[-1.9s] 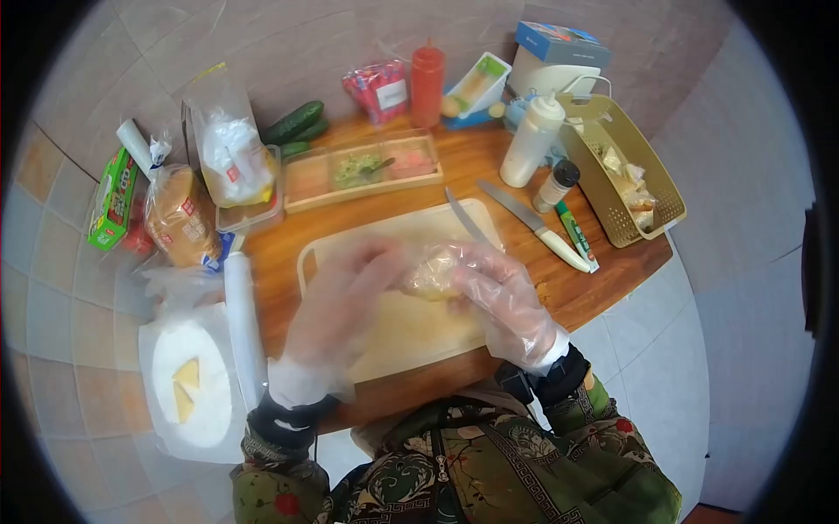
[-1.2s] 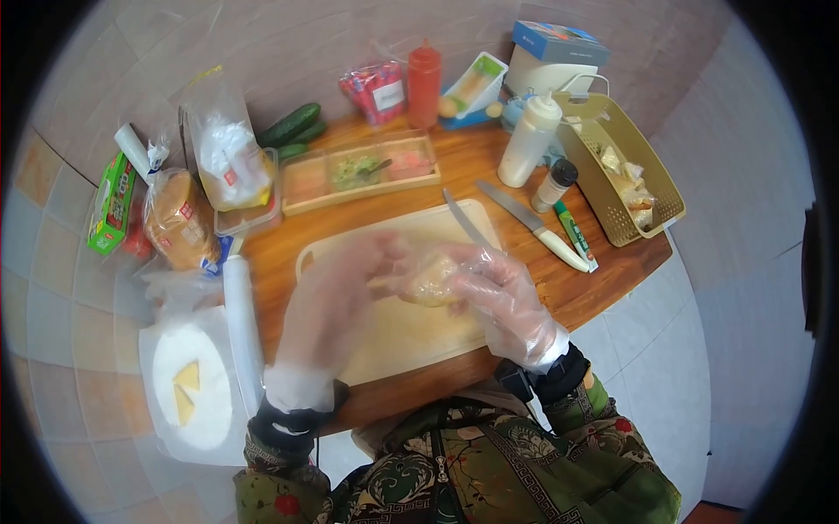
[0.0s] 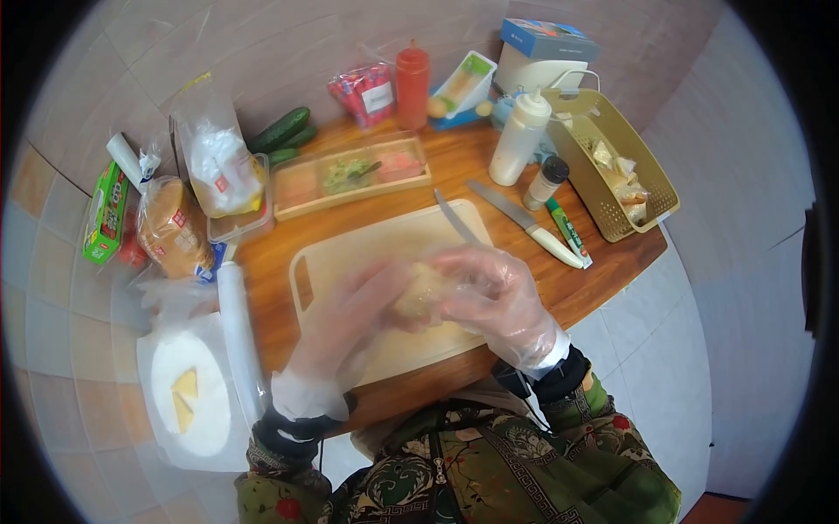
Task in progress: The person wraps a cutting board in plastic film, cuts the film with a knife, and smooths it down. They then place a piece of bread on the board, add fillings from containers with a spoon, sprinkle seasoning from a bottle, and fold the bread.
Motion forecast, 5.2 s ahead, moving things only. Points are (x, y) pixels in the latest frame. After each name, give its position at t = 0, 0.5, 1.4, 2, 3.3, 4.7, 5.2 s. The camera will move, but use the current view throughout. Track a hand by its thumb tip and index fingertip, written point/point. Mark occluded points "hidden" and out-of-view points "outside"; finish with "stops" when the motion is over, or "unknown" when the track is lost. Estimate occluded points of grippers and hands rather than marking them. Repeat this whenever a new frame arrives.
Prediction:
triangular sandwich in clear film: (419, 293) (421, 301) (426, 288) (436, 292) (426, 274) (452, 304) (414, 274)
left hand: (399, 270)/(418, 265) (397, 283)/(414, 285) (398, 273)/(411, 276) (403, 274)/(408, 263) (401, 288)/(390, 250) (423, 277)/(459, 267) (418, 272)/(420, 249)
right hand: (435, 310)/(428, 260) (443, 292)/(441, 260) (437, 312)/(448, 274) (428, 313)/(435, 268) (432, 307)/(443, 263) (464, 311)/(448, 252) (447, 280)/(447, 257)

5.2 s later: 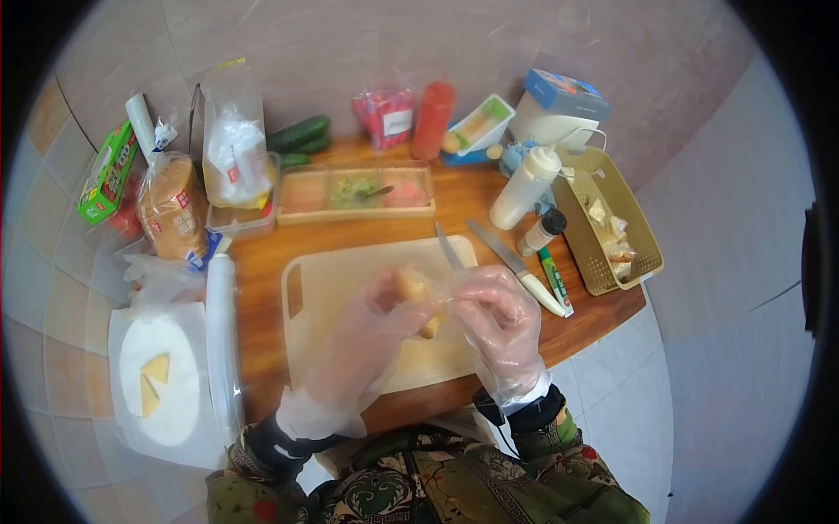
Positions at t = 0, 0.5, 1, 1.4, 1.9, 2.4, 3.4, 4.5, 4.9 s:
triangular sandwich in clear film: (418, 301) (420, 306) (424, 303) (428, 299) (442, 287) (416, 296) (404, 290) (416, 278) (403, 292)
left hand: (423, 300)/(426, 278) (411, 293)/(417, 276) (423, 301)/(424, 275) (418, 308)/(420, 274) (382, 276)/(393, 259) (372, 291)/(406, 271) (405, 320)/(398, 274) (383, 293)/(388, 257) (390, 291)/(397, 253)
right hand: (448, 311)/(452, 290) (454, 314)/(445, 293) (440, 309)/(436, 280) (466, 305)/(461, 263) (462, 282)/(454, 263) (428, 314)/(440, 267) (423, 305)/(428, 266) (432, 299)/(436, 255) (442, 307)/(445, 262)

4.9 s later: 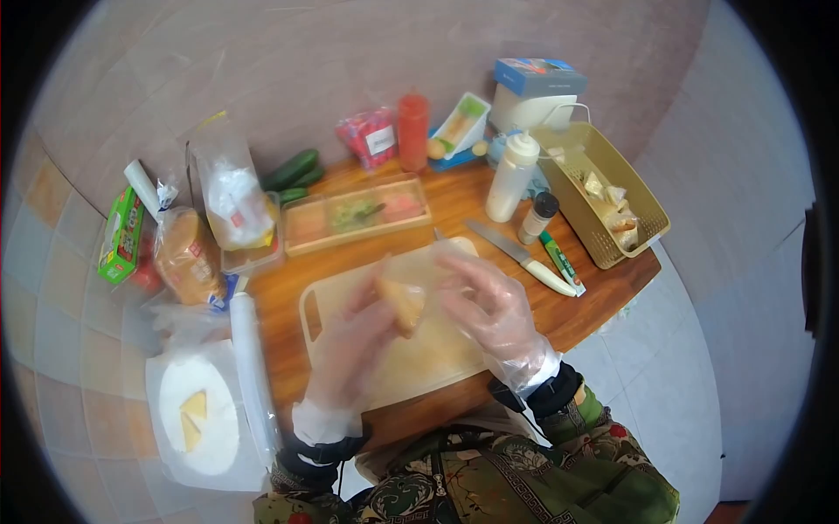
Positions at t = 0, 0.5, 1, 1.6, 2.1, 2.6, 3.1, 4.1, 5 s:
triangular sandwich in clear film: (402, 300) (418, 301) (474, 288) (600, 187) (589, 184) stops
left hand: (386, 301)/(391, 265) (413, 318)/(407, 282) (415, 314)/(406, 292) (434, 298)/(433, 295) (425, 313)/(422, 307) (398, 333)/(389, 344) (400, 335)/(400, 333) (238, 365)/(230, 362) (262, 368)/(239, 345)
right hand: (437, 308)/(432, 266) (426, 307)/(421, 277) (487, 286)/(476, 262) (603, 179)/(609, 174) (531, 273)/(521, 255) (410, 336)/(403, 328) (405, 340)/(392, 340) (254, 302)/(276, 315) (263, 307)/(268, 308)

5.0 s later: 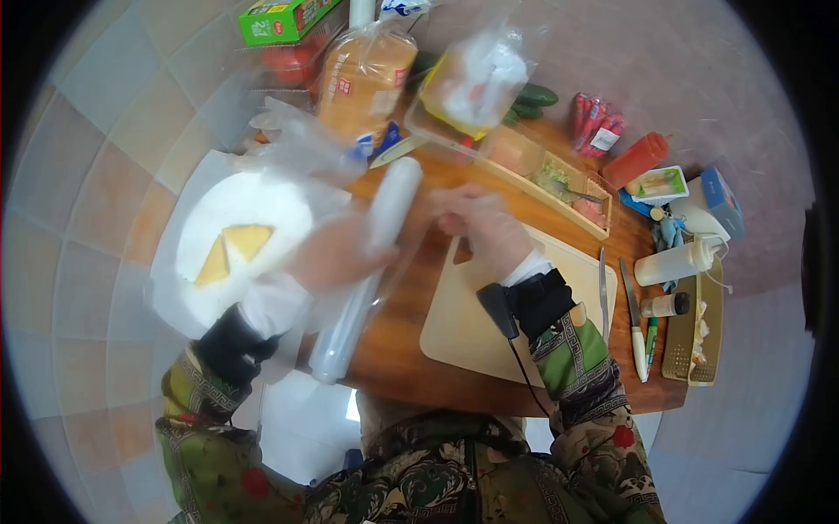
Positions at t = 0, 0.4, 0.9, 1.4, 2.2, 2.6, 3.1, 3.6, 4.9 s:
roll of plastic film: (367, 267) (364, 266) (362, 260) (379, 257) (384, 260) (386, 264) (376, 260) (379, 260) (379, 269)
left hand: (389, 256)/(365, 210) (391, 249)/(364, 233) (378, 231)/(375, 215) (401, 230)/(394, 214) (405, 243)/(398, 220) (402, 241)/(395, 219) (402, 226)/(387, 209) (400, 223)/(365, 206) (400, 231)/(376, 232)
right hand: (444, 196)/(438, 199) (471, 195)/(470, 199) (424, 289)/(417, 278) (432, 276)/(416, 255) (456, 298)/(424, 263) (436, 278)/(425, 272) (412, 339)/(423, 332) (388, 378)/(416, 368) (400, 365)/(403, 361)

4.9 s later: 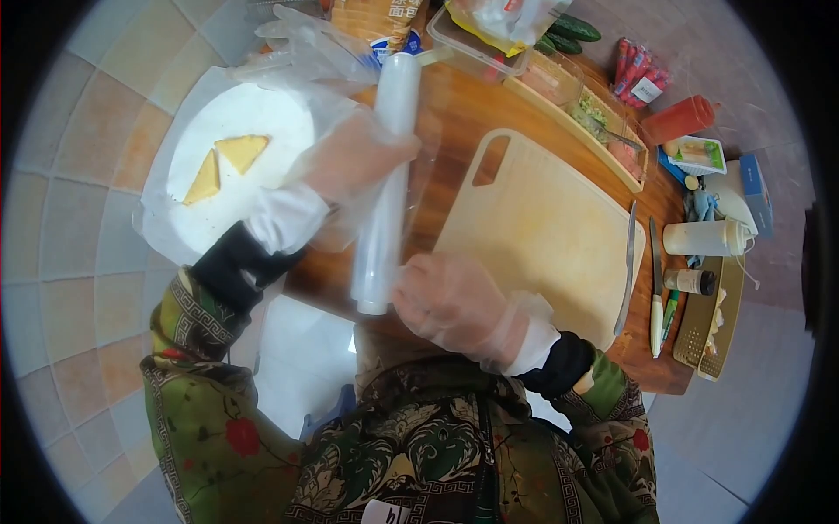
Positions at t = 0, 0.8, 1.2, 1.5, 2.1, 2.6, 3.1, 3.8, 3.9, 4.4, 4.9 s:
left hand: (414, 140)/(386, 143) (415, 140)/(387, 142) (414, 141)/(387, 145) (413, 139)/(386, 143) (416, 156)/(368, 117) (404, 158)/(385, 104) (425, 285)/(393, 255) (395, 265)/(376, 263) (394, 263)/(374, 265) (391, 269)/(373, 272) (386, 269)/(371, 271)
right hand: (401, 296)/(404, 292) (423, 244)/(413, 230) (427, 240)/(416, 230) (448, 250)/(430, 231) (441, 240)/(428, 221) (432, 243)/(428, 237) (429, 244)/(433, 237) (462, 116)/(456, 62) (447, 104)/(444, 50) (432, 67)/(435, 62) (450, 54)/(453, 59)

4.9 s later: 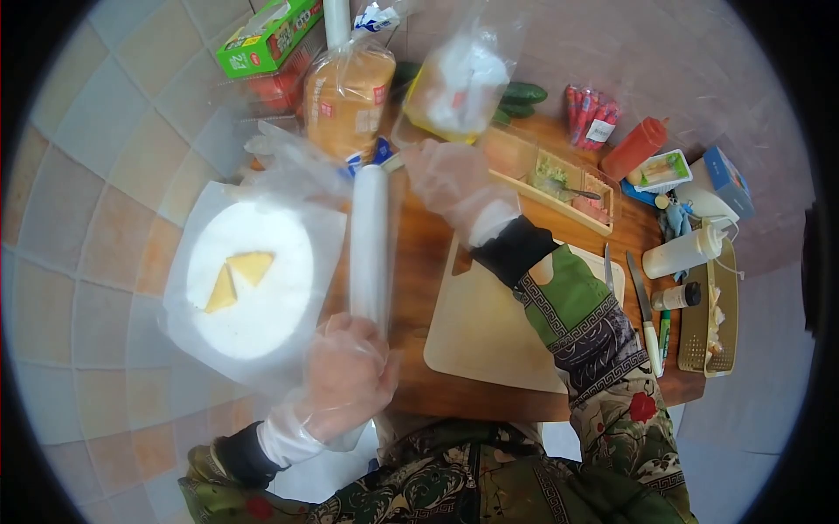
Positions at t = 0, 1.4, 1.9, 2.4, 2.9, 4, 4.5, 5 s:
roll of plastic film: (368, 288) (371, 335) (366, 326) (377, 351) (394, 361) (424, 300) (429, 297) (421, 299)
left hand: (388, 360)/(376, 364) (290, 419)/(288, 414) (272, 402)/(266, 408) (223, 406)/(235, 420) (460, 464)/(442, 477) (577, 402)/(554, 398) stops
right hand: (413, 161)/(417, 164) (406, 68)/(406, 71) (412, 31)/(409, 23) (407, 14)/(405, 15) (515, 56)/(499, 59) (612, 235)/(609, 227) (597, 252)/(602, 255) (592, 236)/(594, 236)

